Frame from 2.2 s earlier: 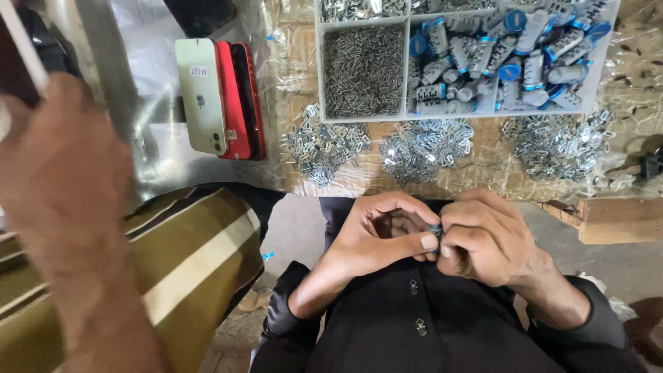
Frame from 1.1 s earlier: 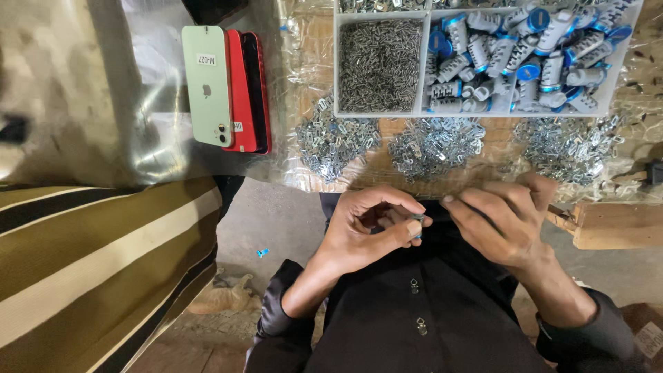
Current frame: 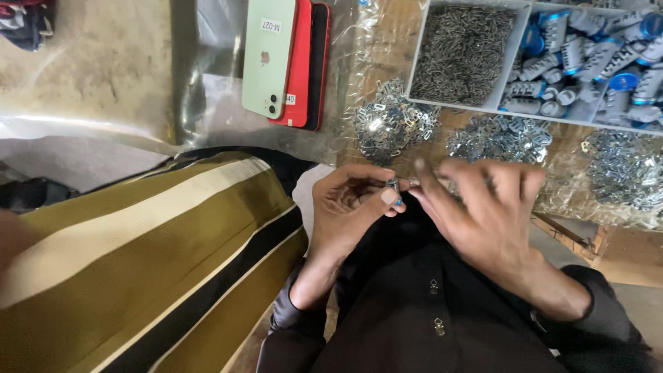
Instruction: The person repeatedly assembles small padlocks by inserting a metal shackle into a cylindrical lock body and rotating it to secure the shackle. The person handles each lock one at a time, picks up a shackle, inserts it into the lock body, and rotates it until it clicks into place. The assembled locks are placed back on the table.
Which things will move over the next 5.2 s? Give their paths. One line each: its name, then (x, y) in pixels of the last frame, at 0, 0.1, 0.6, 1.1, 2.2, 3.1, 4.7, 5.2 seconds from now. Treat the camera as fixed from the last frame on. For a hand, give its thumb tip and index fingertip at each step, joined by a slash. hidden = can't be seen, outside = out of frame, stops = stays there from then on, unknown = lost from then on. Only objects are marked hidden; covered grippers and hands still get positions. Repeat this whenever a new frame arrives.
grey lock cylinder with blue cap: (395, 193) (397, 196) (429, 213) (490, 258) (510, 246) (593, 295) hidden hidden
left hand: (391, 193)/(389, 173) (393, 194)/(393, 178) (423, 212)/(428, 193) (488, 261)/(498, 247) (510, 263)/(507, 240) (505, 324)/(517, 262) (538, 350)/(532, 363) outside
right hand: (410, 194)/(421, 162) (422, 202)/(419, 184) (438, 218)/(440, 212) (500, 272)/(518, 253) (511, 247)/(511, 222) (660, 295)/(616, 302) unknown

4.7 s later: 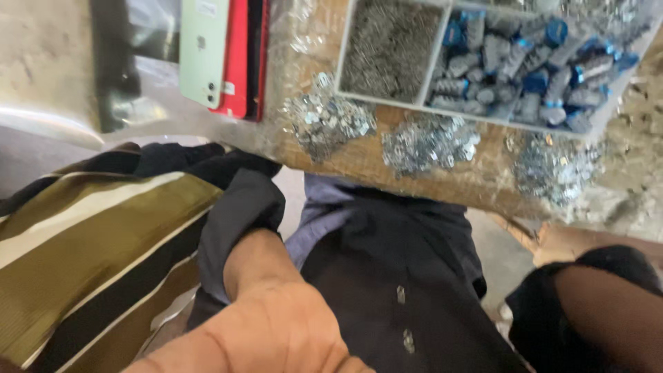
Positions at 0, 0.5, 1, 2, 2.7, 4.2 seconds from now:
grey lock cylinder with blue cap: hidden hidden hidden (270, 56) (361, 60) (368, 56)
left hand: (398, 347)/(368, 364) outside (505, 148)/(515, 121) (298, 59)/(284, 37) (351, 74)/(355, 42) (358, 70)/(362, 40)

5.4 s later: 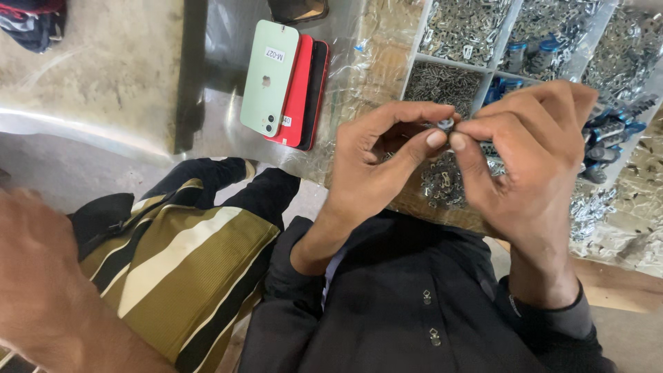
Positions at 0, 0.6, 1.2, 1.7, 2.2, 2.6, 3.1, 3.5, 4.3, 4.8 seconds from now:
grey lock cylinder with blue cap: (445, 127) (442, 133) (414, 125) (420, 121) (432, 130) (432, 130) (428, 127) (428, 125) (444, 147) (426, 174)
left hand: (438, 136)/(442, 116) (431, 134)/(437, 115) (404, 127)/(407, 110) (411, 127)/(413, 109) (422, 138)/(425, 119) (419, 134)/(423, 120) (417, 134)/(419, 115) (419, 131)/(422, 110) (430, 148)/(433, 125) (422, 177)/(413, 155)
right hand: (452, 132)/(468, 133) (452, 135)/(466, 133) (442, 117)/(462, 103) (453, 101)/(466, 109) (437, 135)/(457, 135) (448, 119)/(472, 128) (443, 122)/(454, 122) (442, 122)/(452, 125) (480, 142)/(529, 123) outside

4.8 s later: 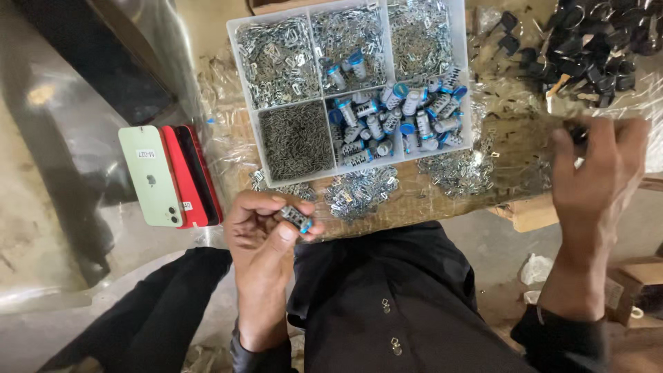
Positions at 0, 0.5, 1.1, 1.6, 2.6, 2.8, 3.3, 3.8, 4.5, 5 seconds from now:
grey lock cylinder with blue cap: (296, 219) (342, 232) (376, 250) (408, 252) (397, 253) (399, 250) (410, 249) (403, 253) (397, 248) (373, 248)
key with black head: (575, 134) (530, 158) (524, 160) stops
left hand: (289, 226)/(280, 206) (335, 238)/(326, 218) (370, 250)/(365, 233) (402, 257)/(402, 239) (391, 255)/(394, 240) (392, 253)/(394, 237) (408, 254)/(411, 237) (401, 254)/(404, 239) (391, 248)/(394, 231) (371, 247)/(374, 234)
right hand: (562, 141)/(579, 139) (525, 173)/(524, 167) (417, 224)/(419, 215) (420, 241)/(431, 239) (421, 239)/(418, 233) (409, 244)/(415, 240) (414, 243)/(424, 243) (424, 219)/(434, 182) (402, 250)/(414, 250) (396, 234)/(390, 224)

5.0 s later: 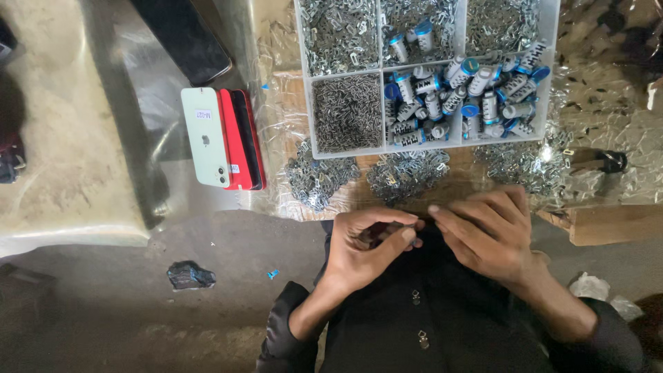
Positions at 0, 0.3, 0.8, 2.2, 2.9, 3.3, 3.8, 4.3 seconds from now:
grey lock cylinder with blue cap: (410, 235) (401, 233) (419, 239) (406, 233) (328, 227) (335, 228) (374, 235) (438, 266)
left hand: (409, 234)/(414, 221) (397, 232)/(399, 216) (413, 240)/(418, 223) (402, 236)/(408, 219) (327, 233)/(324, 211) (333, 234)/(330, 212) (367, 241)/(373, 218) (431, 273)/(441, 255)
right hand: (437, 224)/(432, 213) (429, 227)/(426, 212) (423, 242)/(438, 242) (408, 236)/(419, 231) (355, 228)/(361, 189) (368, 230)/(366, 224) (382, 237)/(391, 229) (458, 263)/(465, 243)

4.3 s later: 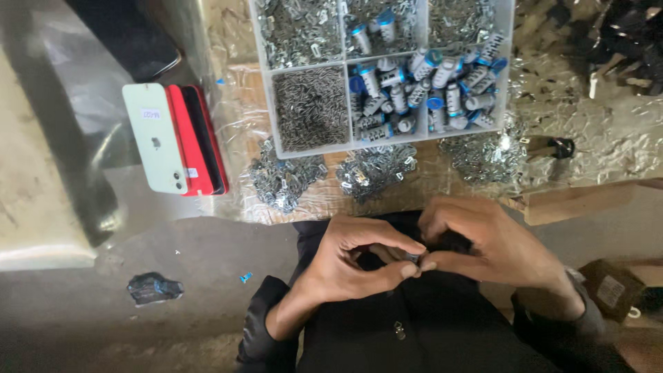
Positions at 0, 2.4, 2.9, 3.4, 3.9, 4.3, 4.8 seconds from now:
grey lock cylinder with blue cap: hidden hidden (372, 147) (220, 154) (255, 158) (286, 153) (288, 161)
left hand: (407, 269)/(416, 250) (371, 149)/(358, 133) (367, 154)/(356, 132) (233, 166)/(218, 154) (255, 168)/(242, 135) (280, 166)/(272, 137) (286, 169)/(277, 147)

